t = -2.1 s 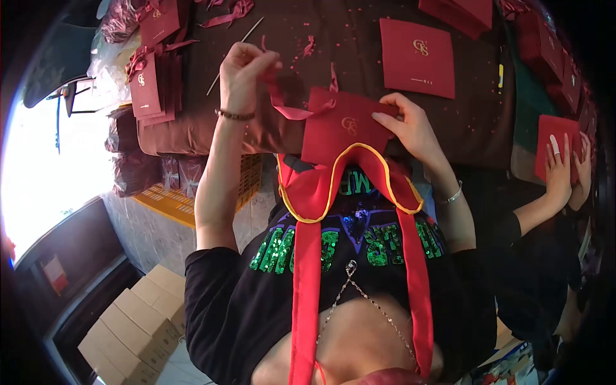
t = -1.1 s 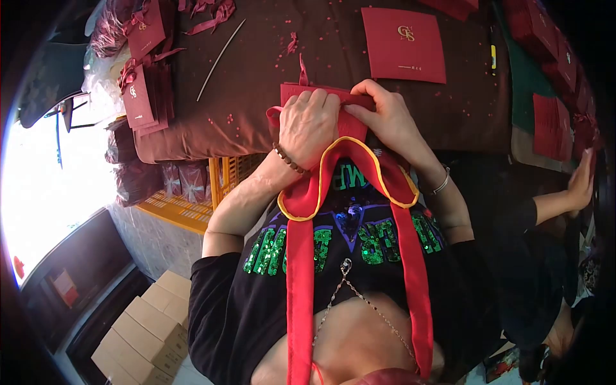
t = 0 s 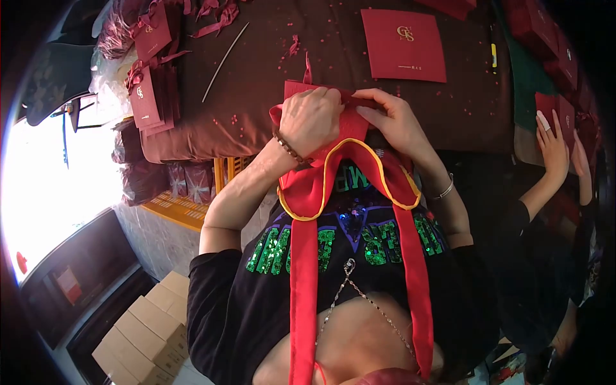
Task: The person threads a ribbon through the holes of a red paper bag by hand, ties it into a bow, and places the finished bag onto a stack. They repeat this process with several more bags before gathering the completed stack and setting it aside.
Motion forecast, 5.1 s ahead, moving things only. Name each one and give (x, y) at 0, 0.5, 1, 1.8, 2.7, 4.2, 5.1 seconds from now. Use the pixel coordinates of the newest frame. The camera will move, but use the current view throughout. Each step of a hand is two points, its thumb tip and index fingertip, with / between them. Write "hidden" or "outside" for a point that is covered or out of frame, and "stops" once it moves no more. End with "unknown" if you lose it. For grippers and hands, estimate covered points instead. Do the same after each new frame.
red paper bag with gold logo: (346, 119) (348, 116) (346, 116) (341, 118) (306, 125) (300, 130) (299, 104)
dark red satin ribbon: (275, 113) (276, 109) (277, 105) (274, 102) (285, 119) (289, 126) (303, 44)
right hand: (359, 110)/(352, 97) (362, 99)/(355, 94) (359, 101)/(351, 94) (355, 106)/(353, 95) (333, 108)/(337, 92) (323, 112)/(325, 98) (324, 89)/(331, 60)

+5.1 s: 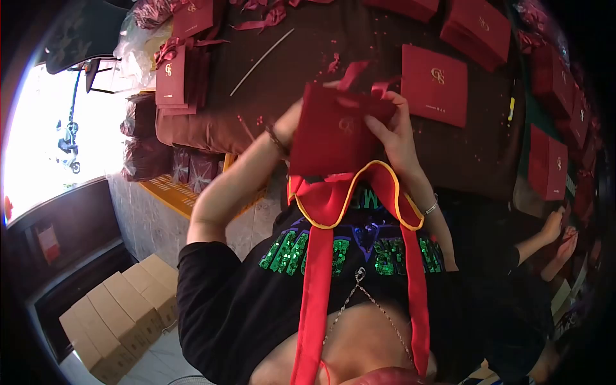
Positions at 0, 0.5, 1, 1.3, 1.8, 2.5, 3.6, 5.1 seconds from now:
red paper bag with gold logo: (339, 130) (356, 139) (342, 119) (357, 125) (357, 125) (365, 126) (369, 132) (351, 139)
dark red satin ribbon: (356, 72) (365, 73) (335, 60) (347, 59) (350, 59) (361, 57) (367, 70) (356, 79)
dark red satin ribbon: hidden hidden hidden (281, 15) (222, 23) (290, 172) hidden (321, 137)
left hand: (330, 99)/(348, 87) (347, 92)/(343, 83) (290, 24)/(281, 14) (279, 21)/(278, 18) (87, 42)/(92, 22) (333, 104)/(335, 97) (356, 104)/(356, 97) (336, 95)/(335, 87)
right hand: (365, 121)/(377, 93) (383, 100)/(373, 85) (371, 108)/(368, 89) (384, 115)/(382, 90) (372, 113)/(384, 91) (371, 98)/(375, 93) (369, 108)/(360, 93) (348, 121)/(358, 114)

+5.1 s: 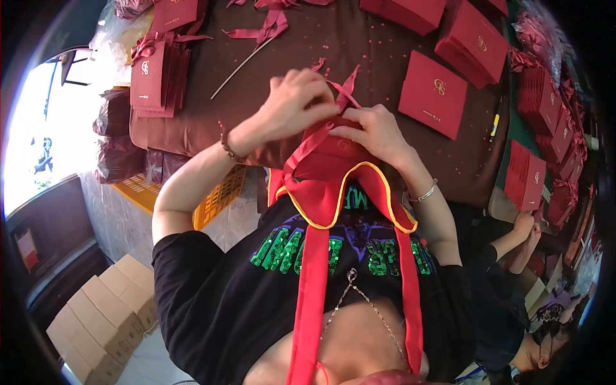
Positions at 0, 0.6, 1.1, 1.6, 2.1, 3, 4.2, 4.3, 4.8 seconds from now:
red paper bag with gold logo: (337, 149) (342, 148) (344, 141) (340, 143) (343, 145) (359, 149) (357, 154) (357, 153) (323, 151)
dark red satin ribbon: (308, 147) (309, 151) (319, 126) (291, 118) (312, 107) (311, 115) (300, 115) (300, 113) (309, 150)
left hand: (326, 105)/(325, 96) (298, 39)/(304, 32) (310, 143)/(312, 107) (244, 172)/(268, 118) (338, 134)/(342, 122) (354, 142)/(350, 140) (357, 140)/(359, 132) (355, 136)/(358, 125) (350, 122)/(342, 121)
right hand: (336, 132)/(345, 124) (373, 144)/(379, 127) (378, 128)/(379, 118) (373, 129)/(374, 120) (370, 134)/(372, 123) (370, 139)/(371, 132) (368, 143)/(365, 135) (369, 143)/(364, 132) (360, 144)/(361, 133)

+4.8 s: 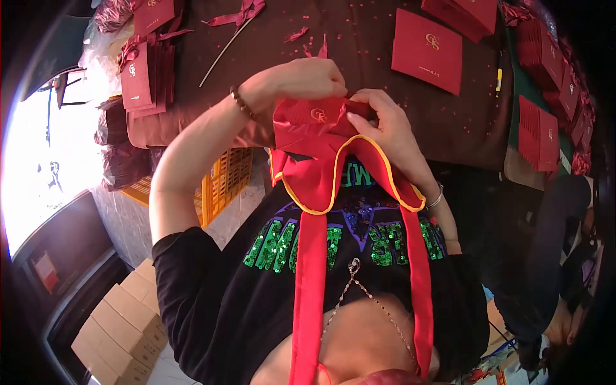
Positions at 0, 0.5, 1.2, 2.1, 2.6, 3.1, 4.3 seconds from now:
red paper bag with gold logo: (316, 127) (312, 126) (309, 128) (320, 104) (319, 120) (106, 99) (157, 74)
dark red satin ribbon: (320, 50) (316, 62) (312, 79) (338, 57) (337, 68) (86, 69) hidden
dark red satin ribbon: (300, 128) (294, 131) (301, 122) (329, 51) (336, 63) (83, 67) hidden
left hand: (341, 91)/(334, 93) (334, 100)/(329, 103) (330, 54)/(328, 60) (305, 78)/(308, 60) (297, 98)/(310, 78) (106, 115)/(96, 89) (144, 73)/(150, 73)
right hand: (354, 114)/(354, 102) (339, 110)/(346, 100) (336, 116)/(338, 101) (356, 91)/(366, 68) (340, 94)/(337, 81) (327, 81)/(324, 65) (322, 103)/(319, 93)

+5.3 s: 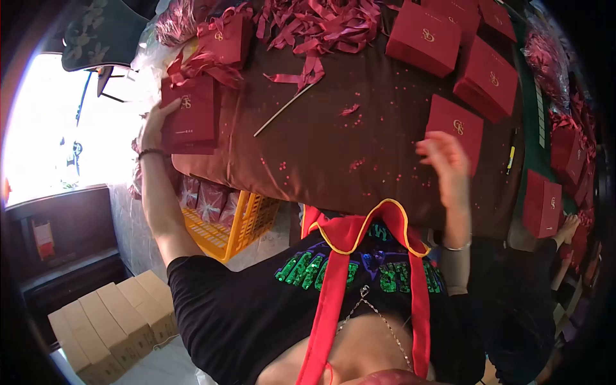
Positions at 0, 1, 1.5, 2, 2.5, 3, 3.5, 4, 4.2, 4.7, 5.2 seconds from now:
red paper bag with gold logo: (456, 132) (444, 134) (393, 150) (392, 159) (386, 169) (386, 170) (382, 172) (382, 174) stops
dark red satin ribbon: (298, 77) (298, 77) (298, 77) (288, 48) (308, 115) (274, 130) (298, 139) stops
left hand: (181, 100)/(183, 97) (213, 74)/(208, 68) (380, 129)/(383, 106) (292, 57)/(291, 54) (276, 122)/(285, 112) (335, 103)/(336, 99) (376, 145)/(378, 139) (382, 146)/(381, 145) (382, 146)/(385, 144) (382, 147)/(381, 146) (376, 153)/(378, 147)
right hand: (429, 144)/(426, 133) (462, 149)/(476, 130) (410, 153)/(426, 119) (399, 157)/(413, 125) (399, 161)/(412, 143) (408, 159)/(411, 143) (400, 156)/(402, 141) (395, 157)/(395, 141) (396, 159)/(395, 143) (394, 158)/(392, 141) (391, 161)/(388, 145)

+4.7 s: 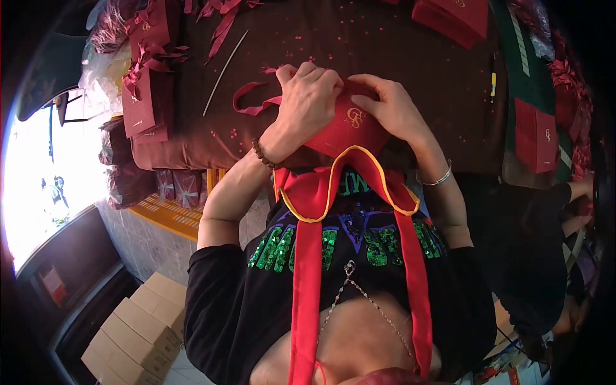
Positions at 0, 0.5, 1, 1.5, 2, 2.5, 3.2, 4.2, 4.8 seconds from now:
red paper bag with gold logo: (346, 120) (347, 123) (333, 130) (325, 135) (325, 135) (329, 137) (342, 129) (350, 117) (356, 119)
dark red satin ribbon: (244, 100) (245, 101) (243, 94) (278, 115) (281, 119) (302, 127) (310, 115) (321, 86) (314, 84)
left hand: (337, 88)/(336, 87) (332, 97)/(333, 89) (329, 78)/(328, 75) (321, 98)/(322, 98) (331, 101)/(332, 101) (327, 108)/(325, 103) (291, 133)/(300, 73) (358, 115)/(355, 110) (353, 109)/(339, 116)
right hand: (355, 98)/(351, 79) (353, 102)/(347, 84) (344, 107)/(346, 93) (336, 118)/(337, 104) (338, 120)/(338, 106) (344, 116)/(347, 100) (378, 118)/(376, 113) (373, 105)/(372, 101) (371, 108)/(372, 97)

